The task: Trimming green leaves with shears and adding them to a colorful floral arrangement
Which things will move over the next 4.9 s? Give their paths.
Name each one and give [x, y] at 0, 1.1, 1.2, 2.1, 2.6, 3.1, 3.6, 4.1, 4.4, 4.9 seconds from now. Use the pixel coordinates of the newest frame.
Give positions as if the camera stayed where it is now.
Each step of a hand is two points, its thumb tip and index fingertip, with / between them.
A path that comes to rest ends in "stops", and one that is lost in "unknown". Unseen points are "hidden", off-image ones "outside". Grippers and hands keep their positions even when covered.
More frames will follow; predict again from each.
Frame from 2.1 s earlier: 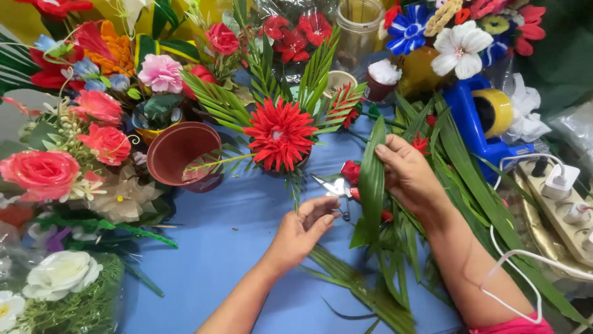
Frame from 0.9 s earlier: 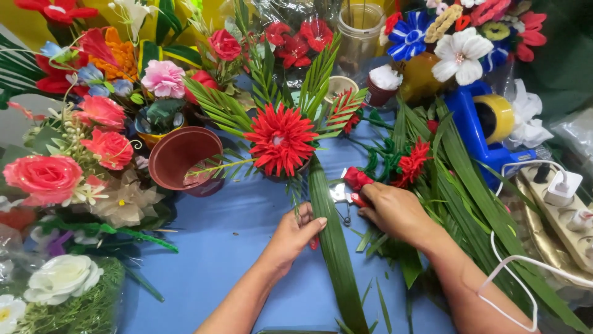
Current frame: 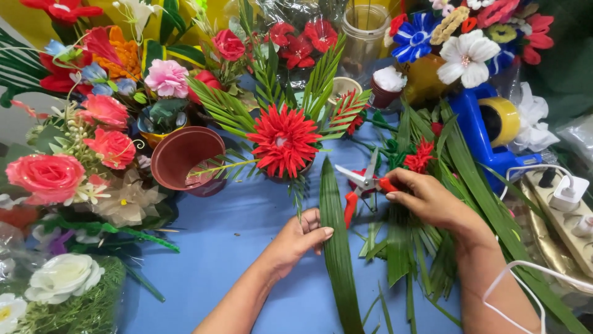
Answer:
red-handled shears: [367, 186] [399, 194] [392, 197] [375, 191] [374, 203] [373, 208] [412, 187] [392, 201] [377, 210] [375, 214]
long green leaf: [337, 243] [338, 244] [341, 243] [339, 242] [341, 245] [341, 243] [357, 245] [351, 198] [352, 204] [351, 209]
left hand: [332, 232]/[333, 228] [330, 227]/[336, 218] [334, 230]/[339, 222] [335, 231]/[337, 223] [336, 230]/[340, 223] [340, 237]/[346, 225] [355, 243]/[352, 241] [355, 202]/[354, 184] [352, 205]/[351, 182] [352, 209]/[350, 180]
right hand: [388, 194]/[385, 189] [412, 206]/[418, 210] [400, 211]/[412, 215] [380, 210]/[359, 193] [374, 225]/[347, 204] [377, 227]/[352, 205] [415, 205]/[385, 180] [390, 218]/[371, 199] [376, 225]/[359, 214] [375, 229]/[357, 216]

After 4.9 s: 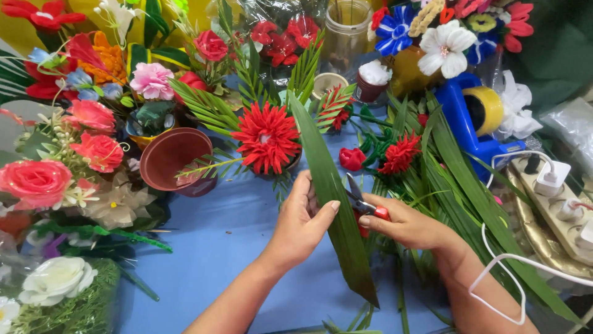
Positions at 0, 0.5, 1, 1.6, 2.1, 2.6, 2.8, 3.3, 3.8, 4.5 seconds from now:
long green leaf: [335, 202] [328, 198] [336, 202] [334, 204] [334, 205] [334, 206] [333, 206] [343, 219] stops
left hand: [336, 202]/[333, 174] [326, 200]/[323, 174] [332, 206]/[327, 177] [331, 204]/[327, 171] [330, 206]/[326, 172] [331, 205]/[325, 172] [331, 205]/[325, 172] [339, 210]/[334, 180] [341, 213]/[335, 181] [346, 218]/[333, 173]
right hand: [361, 221]/[345, 209] [356, 223]/[340, 204] [357, 209]/[353, 216] [359, 228]/[351, 225] [353, 229]/[353, 227] [356, 226]/[352, 224] [355, 224]/[351, 223] [363, 225]/[346, 212] stops

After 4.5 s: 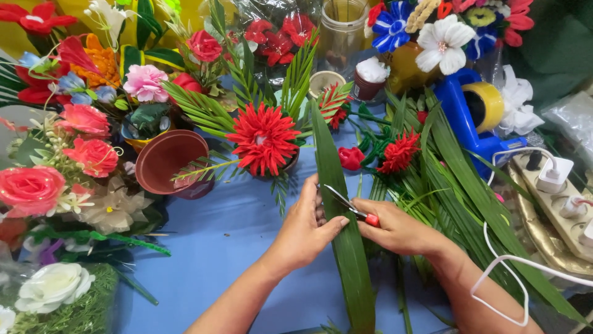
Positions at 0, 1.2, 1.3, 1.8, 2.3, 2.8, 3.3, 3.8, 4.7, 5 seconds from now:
red-handled shears: [357, 212] [355, 204] [358, 202] [362, 191] [365, 189] [383, 187] [397, 168] [389, 173] [389, 189] [386, 192]
long green leaf: [343, 221] [355, 259] [355, 259] [358, 264] [359, 270] stops
short pointed green leaf piece: hidden [333, 160] [333, 159] [328, 157] [336, 144] [334, 149] [366, 154] [362, 173] [329, 145] [319, 144]
left hand: [343, 220]/[330, 174] [341, 219]/[330, 171] [340, 217]/[329, 172] [345, 212]/[333, 179] [339, 172]/[336, 152] [343, 167]/[338, 151] [352, 176]/[358, 152] [361, 178]/[359, 139] [335, 161]/[332, 159] [325, 155]/[322, 153]
right hand: [363, 225]/[345, 213] [361, 218]/[356, 216] [356, 215]/[354, 212] [350, 201]/[353, 209] [354, 199]/[353, 206] [375, 202]/[362, 197] [377, 186]/[376, 164] [374, 196]/[366, 180] [381, 200]/[374, 204] [380, 206]/[374, 205]

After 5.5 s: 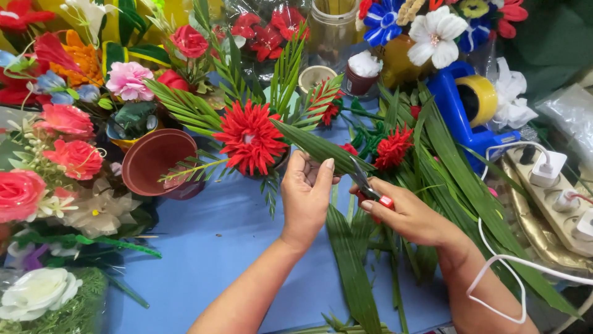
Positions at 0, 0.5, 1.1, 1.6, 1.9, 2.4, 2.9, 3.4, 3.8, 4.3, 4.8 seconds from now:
red-handled shears: [368, 191] [367, 191] [366, 189] [364, 189] [362, 189] [364, 189] [364, 188] [369, 178] [366, 185] stops
short pointed green leaf piece: [321, 148] [322, 150] [319, 149] [316, 148] [315, 148] [321, 149] [324, 151] [326, 150] [336, 149] [341, 153] [341, 153]
left hand: [329, 161]/[325, 160] [327, 163]/[323, 160] [328, 163]/[325, 159] [325, 161]/[321, 157] [325, 161]/[320, 155] [330, 163]/[326, 157] [334, 165]/[330, 161] [336, 166]/[335, 161] [336, 164]/[340, 169] [342, 173]/[346, 172] [343, 172]/[346, 170]
right hand: [359, 203]/[361, 209] [356, 198]/[365, 204] [354, 197]/[358, 198] [355, 199]/[356, 198] [356, 198]/[359, 200] [350, 196]/[353, 196] [355, 196]/[357, 197] [359, 187]/[360, 195] [359, 195]/[357, 201] [357, 195]/[358, 198] [358, 190]/[360, 195]

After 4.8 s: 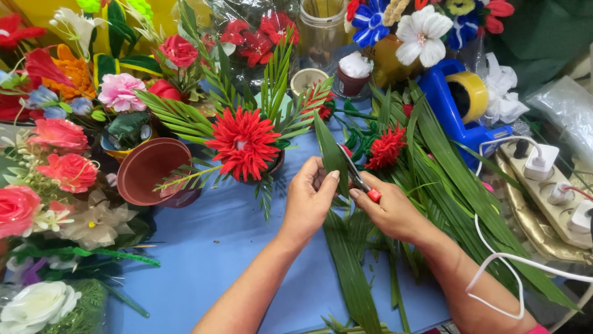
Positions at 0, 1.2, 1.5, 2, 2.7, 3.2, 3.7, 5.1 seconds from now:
red-handled shears: [359, 184] [361, 183] [361, 181] [360, 187] [360, 185] [356, 186] [356, 186] [371, 172]
short pointed green leaf piece: [333, 155] [340, 164] [340, 164] [341, 174] [341, 175] [341, 185] [341, 186] [342, 179]
left hand: [336, 174]/[338, 171] [342, 175]/[342, 175] [339, 175]/[338, 174] [329, 167]/[332, 170] [330, 169]/[331, 171] [331, 170]/[332, 173] [330, 170]/[332, 174] [326, 167]/[328, 163]
right hand: [351, 191]/[354, 196] [352, 191]/[357, 197] [354, 190]/[358, 197] [350, 192]/[355, 196] [350, 193]/[355, 197] [344, 193]/[350, 195] [348, 195]/[353, 198] [353, 192]/[349, 176]

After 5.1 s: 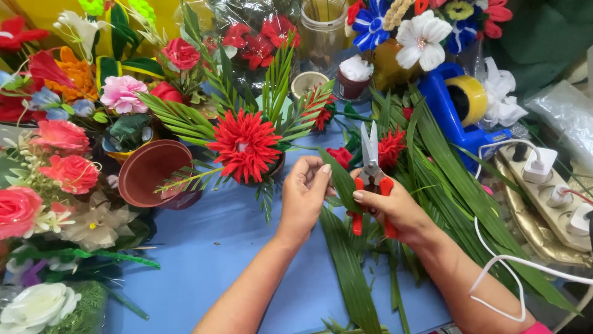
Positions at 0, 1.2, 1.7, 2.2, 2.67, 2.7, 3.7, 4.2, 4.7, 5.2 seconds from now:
red-handled shears: [372, 174] [359, 186] [360, 191] [358, 192] [356, 192] stops
short pointed green leaf piece: [343, 181] [324, 169] [320, 164] [323, 164] [325, 164] [325, 164] [322, 167] [321, 167] [321, 166] [326, 170]
left hand: [326, 169]/[328, 166] [313, 165]/[313, 160] [317, 167]/[305, 152] [321, 167]/[309, 147] [321, 167]/[309, 146] [320, 167]/[309, 147] [317, 168]/[307, 153] [318, 169]/[308, 153] [319, 169]/[308, 154] [324, 172]/[314, 155]
right hand: [353, 194]/[350, 178] [350, 191]/[347, 189] [354, 199]/[353, 194] [353, 201]/[352, 197] [350, 201]/[352, 199] [350, 202]/[351, 199] [344, 202]/[346, 199] [344, 201]/[347, 198] [344, 199]/[351, 198] [344, 203]/[346, 197]

